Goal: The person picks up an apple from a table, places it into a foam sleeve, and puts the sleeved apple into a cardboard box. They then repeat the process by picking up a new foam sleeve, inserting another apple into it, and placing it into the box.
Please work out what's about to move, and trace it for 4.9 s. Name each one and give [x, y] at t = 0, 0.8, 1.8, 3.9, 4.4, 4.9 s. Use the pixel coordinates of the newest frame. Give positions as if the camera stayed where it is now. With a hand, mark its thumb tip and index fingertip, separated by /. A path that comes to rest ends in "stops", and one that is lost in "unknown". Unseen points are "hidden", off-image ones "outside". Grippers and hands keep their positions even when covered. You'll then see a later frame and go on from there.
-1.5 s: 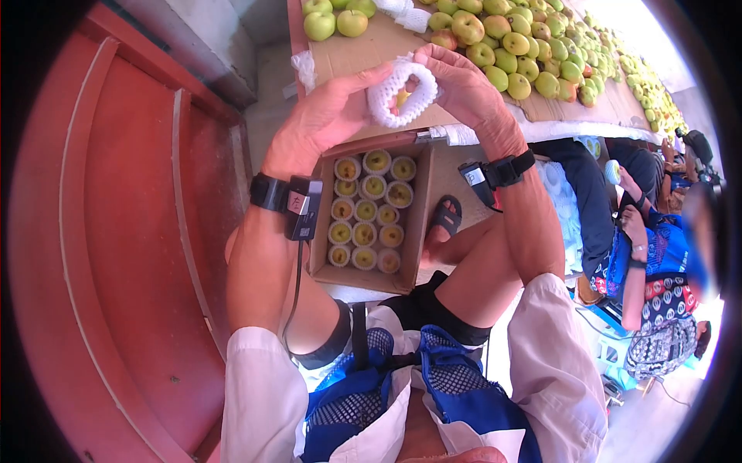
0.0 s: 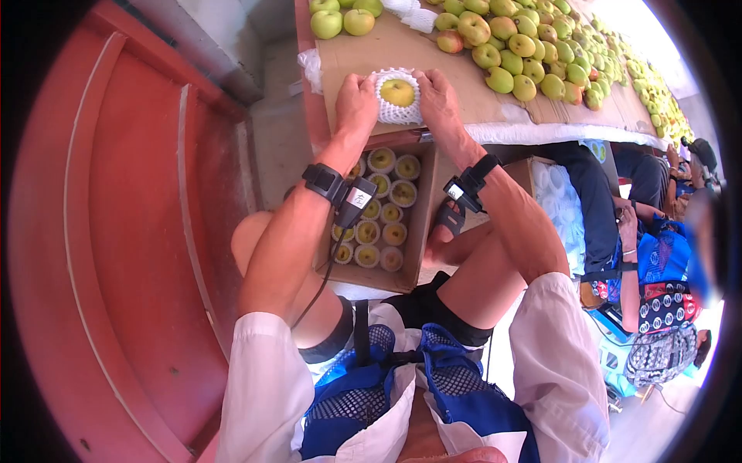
yellow-green apple: [397, 93] [392, 82] [405, 82] hidden [340, 191] [343, 180]
white foam net sleeve: [397, 97] [383, 89] [408, 87] hidden [334, 192] [336, 182]
left hand: [374, 76]/[369, 86] [361, 65]/[363, 75] [389, 72]/[391, 68] unknown
right hand: [415, 73]/[415, 80] [422, 58]/[415, 60] [440, 52]/[422, 57] unknown

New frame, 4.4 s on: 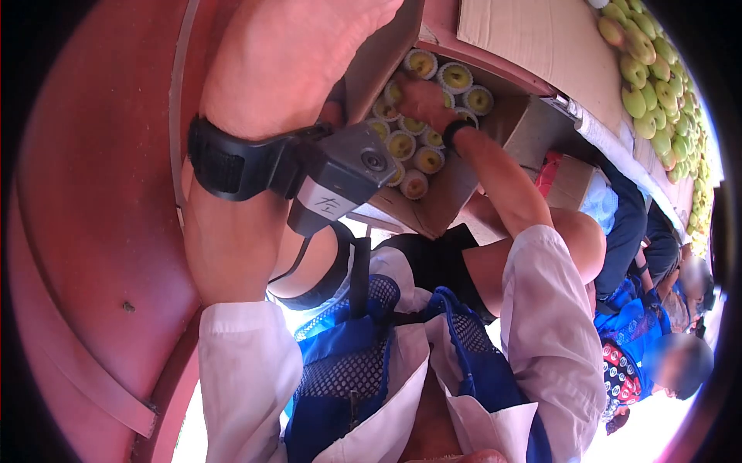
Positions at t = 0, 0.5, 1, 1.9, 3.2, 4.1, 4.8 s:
yellow-green apple: [395, 91] [406, 80] [405, 77] [410, 84] stops
white foam net sleeve: [395, 94] [405, 81] [404, 78] [409, 85] stops
right hand: [403, 102]/[401, 81] [404, 91]/[417, 67] [399, 89]/[416, 71] [407, 98]/[426, 73] [404, 73]/[419, 50] [415, 122]/[409, 111] [590, 16]/[595, 2]

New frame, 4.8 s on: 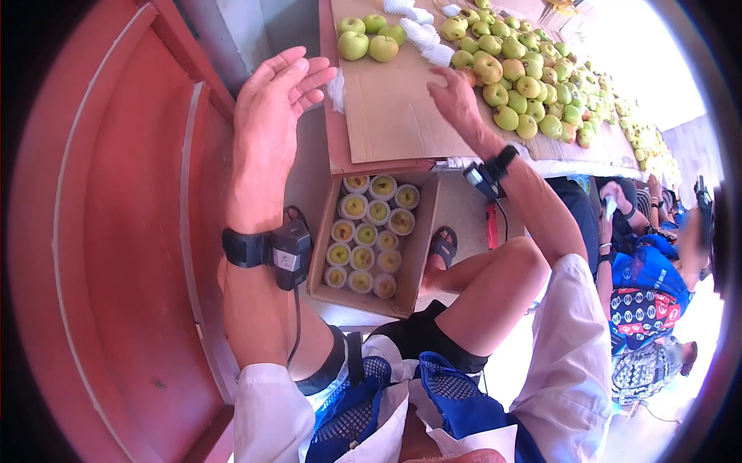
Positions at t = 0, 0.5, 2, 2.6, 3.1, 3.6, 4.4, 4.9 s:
white foam net sleeve: [438, 54] [434, 47] [408, 55] [415, 66] [418, 67] [425, 71] [416, 78] [403, 83]
left hand: [301, 60]/[304, 52] [304, 60]/[308, 52] [384, 56]/[385, 49] [380, 63]/[397, 51] [381, 55]/[400, 46] [385, 54]/[406, 50] [382, 62]/[394, 55] [382, 72]/[392, 66]
right hand: [434, 84]/[434, 69] [433, 54]/[431, 55] [444, 73]/[444, 62] [429, 76]/[423, 74] [441, 78]/[443, 75] [448, 75]/[432, 61] [433, 79]/[418, 70] [420, 80]/[406, 71]

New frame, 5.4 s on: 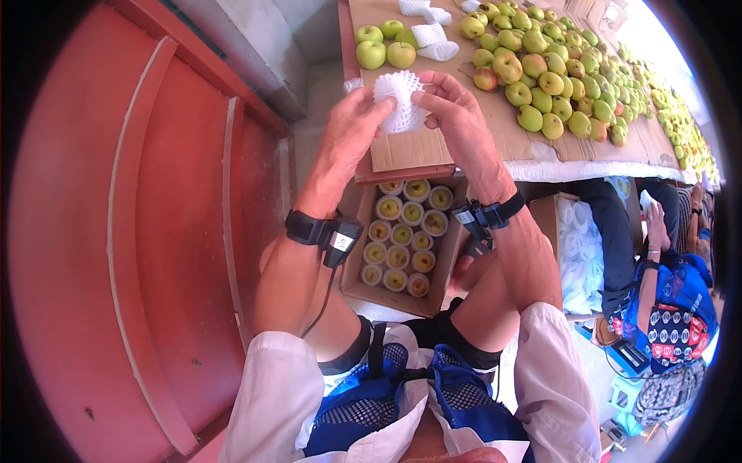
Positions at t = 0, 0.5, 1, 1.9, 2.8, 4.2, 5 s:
white foam net sleeve: [400, 101] [382, 102] [398, 99] [420, 116] [417, 109] [367, 71] [431, 104]
yellow apple with a blush: [507, 67] [507, 67] [507, 67] [507, 67] [507, 67] [426, 124] [436, 110]
left hand: [385, 99]/[390, 92] [368, 93]/[375, 82] [377, 98]/[377, 86] [387, 96]/[406, 95] [392, 91]/[409, 84] [338, 57]/[353, 46] [406, 88]/[427, 83]
right hand: [421, 93]/[417, 82] [401, 106]/[398, 92] [426, 93]/[413, 89] [437, 92]/[417, 90] [461, 86]/[455, 86] [433, 142]/[427, 105] [453, 77]/[424, 91]

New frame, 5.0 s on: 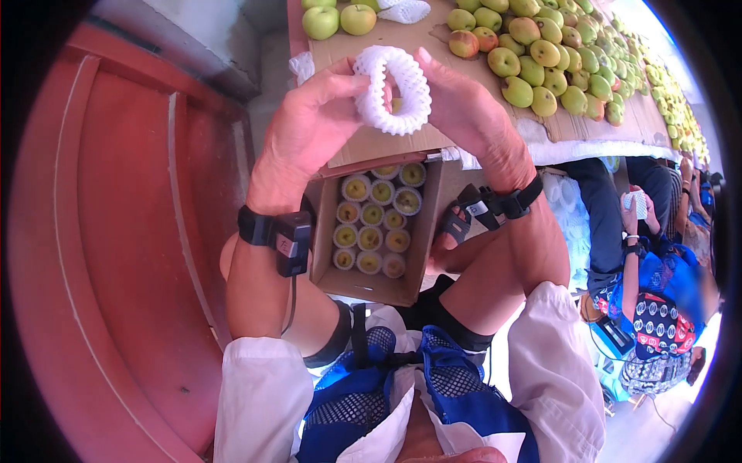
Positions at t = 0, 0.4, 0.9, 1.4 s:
white foam net sleeve: [392, 90] [401, 95] [394, 102] [393, 106]
left hand: [355, 73]/[387, 62] [366, 82]/[389, 79] [364, 84]/[375, 89] [367, 88]/[368, 94]
right hand: [423, 52]/[383, 71] [427, 68]/[411, 68] [415, 83]/[412, 89] [412, 80]/[418, 83]

